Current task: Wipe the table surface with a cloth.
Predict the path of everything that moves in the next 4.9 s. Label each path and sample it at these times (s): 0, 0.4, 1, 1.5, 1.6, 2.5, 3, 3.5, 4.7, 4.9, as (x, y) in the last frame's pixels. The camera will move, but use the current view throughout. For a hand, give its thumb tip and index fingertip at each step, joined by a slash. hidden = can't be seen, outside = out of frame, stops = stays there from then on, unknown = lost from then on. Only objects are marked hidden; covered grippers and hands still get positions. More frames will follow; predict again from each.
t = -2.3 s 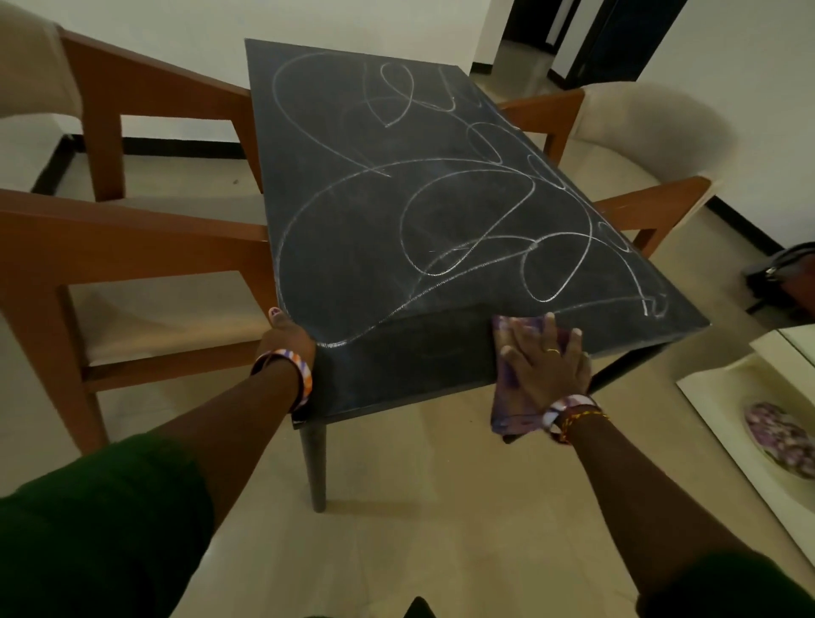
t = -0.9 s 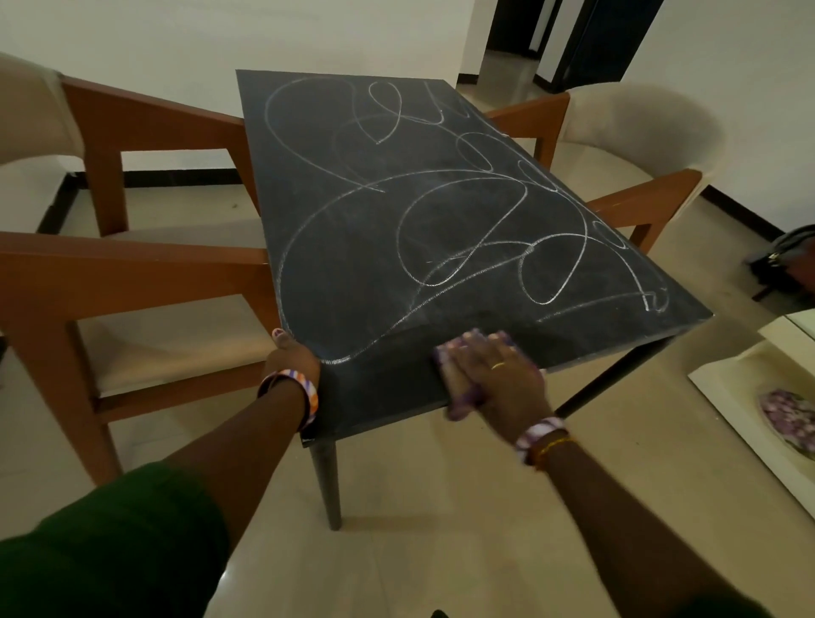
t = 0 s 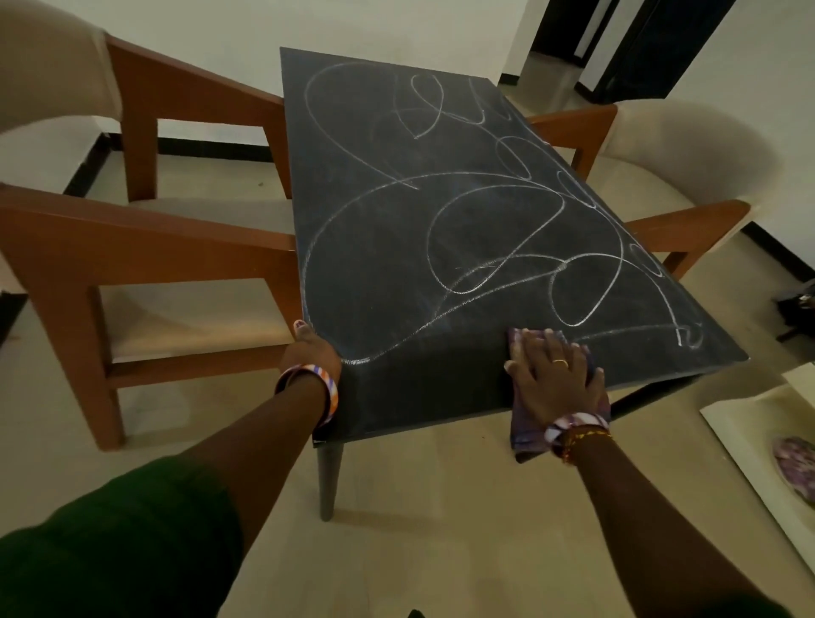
purple checked cloth: (548, 395) (437, 400) (429, 382) (515, 359) (469, 361) (422, 359) (459, 349) (557, 355) (560, 308) (490, 299)
left hand: (297, 320)/(327, 357) (298, 321)/(329, 357) (297, 321)/(330, 358) (297, 322)/(329, 356) (297, 320)/(329, 356) (298, 322)/(328, 356) (298, 320)/(328, 355) (298, 321)/(328, 356) (384, 252)/(379, 245) (384, 251)/(379, 242)
right hand: (511, 370)/(530, 330) (375, 381)/(374, 334) (371, 359)/(370, 321) (462, 321)/(467, 296) (416, 328)/(418, 298) (381, 329)/(379, 296) (411, 315)/(414, 289) (516, 306)/(522, 293) (522, 276)/(529, 258) (441, 274)/(447, 248)

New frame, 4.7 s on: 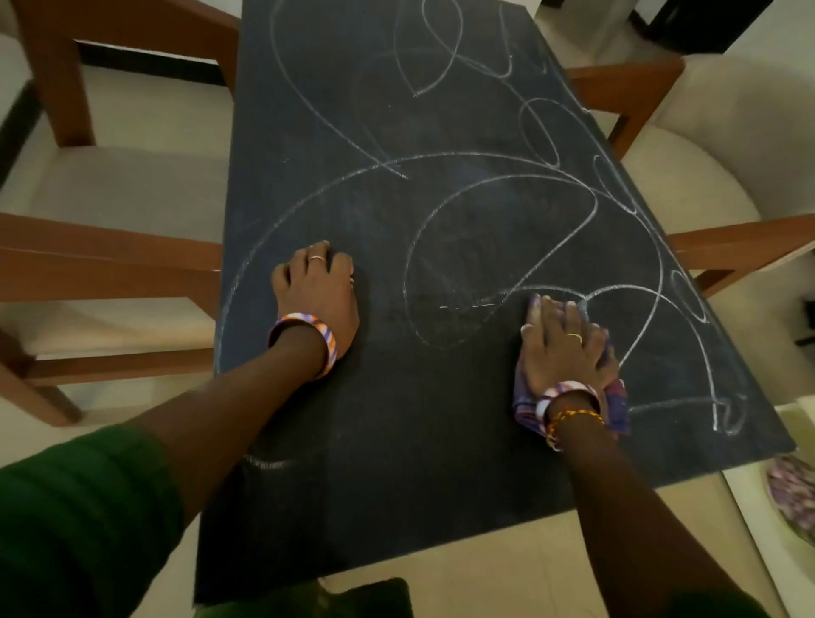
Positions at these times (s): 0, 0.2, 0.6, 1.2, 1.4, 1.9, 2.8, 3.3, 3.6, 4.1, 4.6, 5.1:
purple checked cloth: (569, 370) (479, 357) (574, 354) (547, 336) (524, 343) (574, 347) (466, 374) (463, 403) (451, 309) (538, 327) (549, 336) (518, 315)
right hand: (526, 321)/(540, 292) (419, 317)/(431, 277) (540, 303)/(557, 284) (516, 289)/(530, 267) (477, 291)/(497, 266) (551, 298)/(567, 282) (418, 333)/(425, 290) (402, 375)/(410, 323) (400, 280)/(410, 245) (505, 277)/(520, 256) (517, 283)/(531, 263) (491, 263)/(504, 242)

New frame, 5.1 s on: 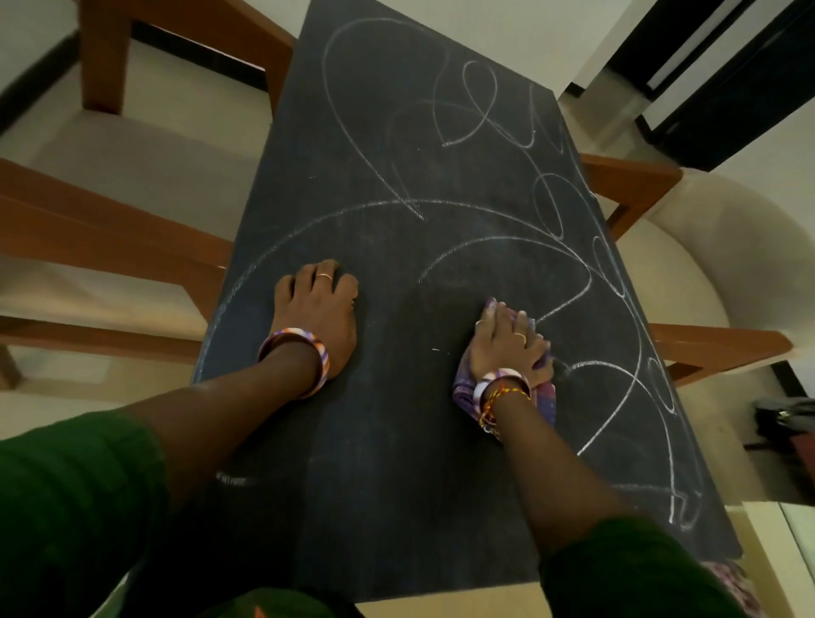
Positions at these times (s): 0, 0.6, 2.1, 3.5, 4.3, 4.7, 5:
purple checked cloth: (504, 372) (455, 313) (488, 279) (438, 288) (374, 239) (439, 245) (328, 254)
left hand: (347, 299)/(351, 275) (349, 297)/(350, 273) (350, 294)/(341, 287) (353, 296)/(344, 292) (243, 185)/(224, 214) (254, 207)/(210, 242) (248, 199)/(209, 241)
right hand: (488, 317)/(503, 300) (417, 268)/(420, 243) (454, 230)/(455, 217) (407, 246)/(397, 219) (328, 206)/(329, 187) (413, 190)/(418, 184) (292, 218)/(291, 195)

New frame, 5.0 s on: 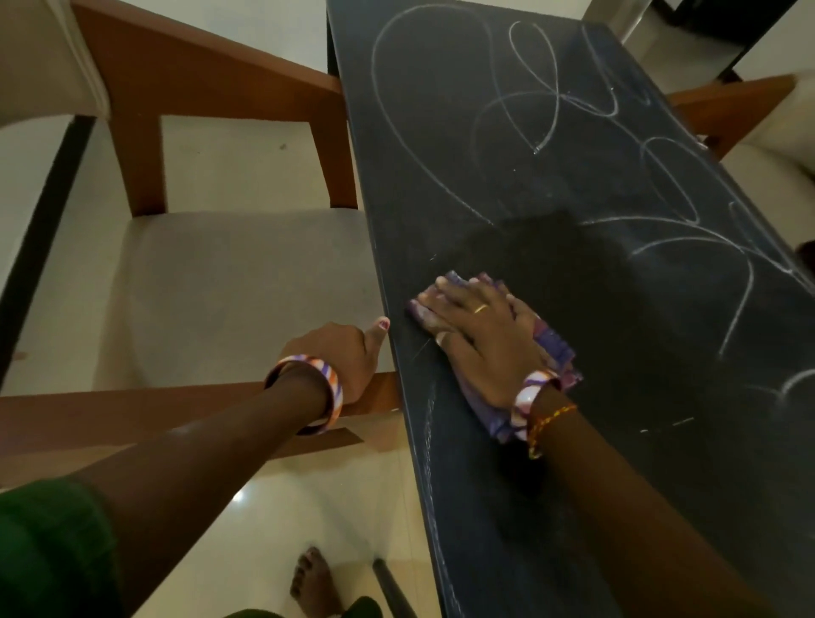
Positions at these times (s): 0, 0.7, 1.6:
purple checked cloth: (497, 356) (552, 292) (456, 392)
left hand: (387, 315)/(356, 369) (390, 330)/(365, 367) (378, 364)/(352, 368)
right hand: (445, 326)/(425, 292) (513, 241)/(510, 225) (387, 351)/(393, 303)

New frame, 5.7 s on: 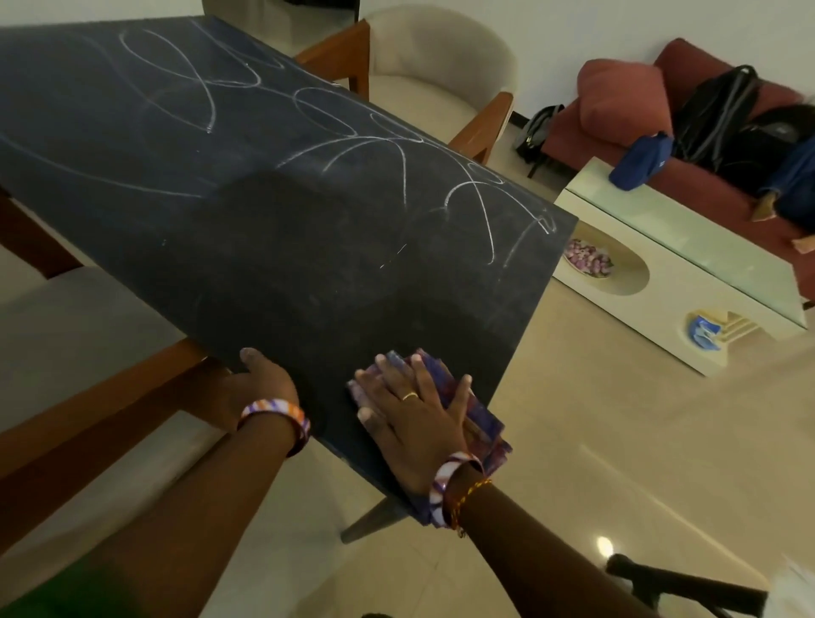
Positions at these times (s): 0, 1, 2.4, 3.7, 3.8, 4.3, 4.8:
purple checked cloth: (433, 431) (535, 261) (519, 285) (551, 267) (544, 263) (554, 267) (532, 301)
left hand: (270, 353)/(227, 375) (431, 276)/(400, 260) stops
right hand: (368, 402)/(365, 358) (494, 241)/(484, 224) (473, 269)/(452, 249) (518, 249)/(512, 233) (504, 237)/(499, 224) (533, 237)/(526, 227) (529, 262)/(520, 253)

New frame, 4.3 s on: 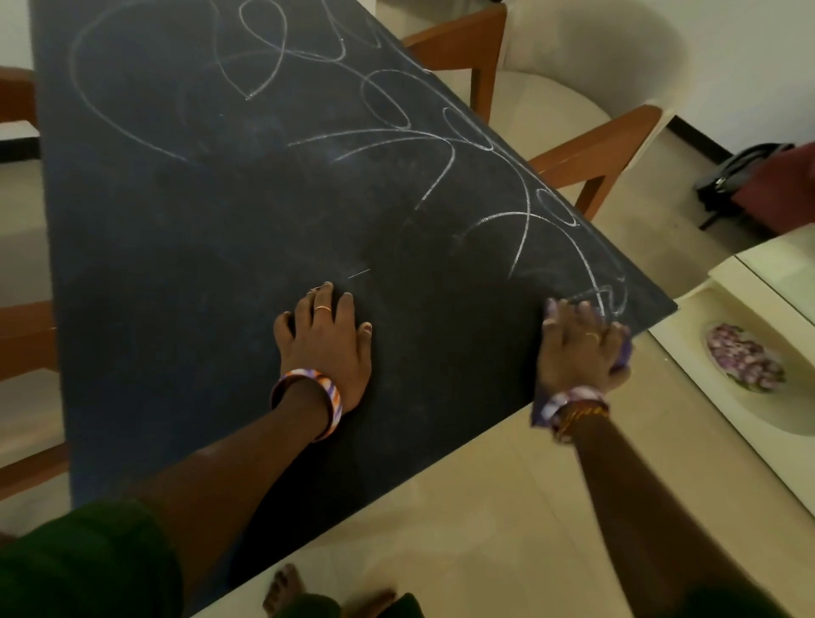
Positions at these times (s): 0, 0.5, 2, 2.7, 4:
purple checked cloth: (579, 367) (522, 402) (648, 312) (633, 279) (638, 274)
left hand: (364, 322)/(344, 287) (366, 320)/(346, 286) (503, 273)/(478, 263) (491, 314)/(449, 309) (489, 313)/(450, 306)
right hand: (557, 313)/(562, 296) (534, 346)/(538, 329) (624, 247)/(618, 251) (588, 284)/(553, 262) (601, 282)/(562, 261)

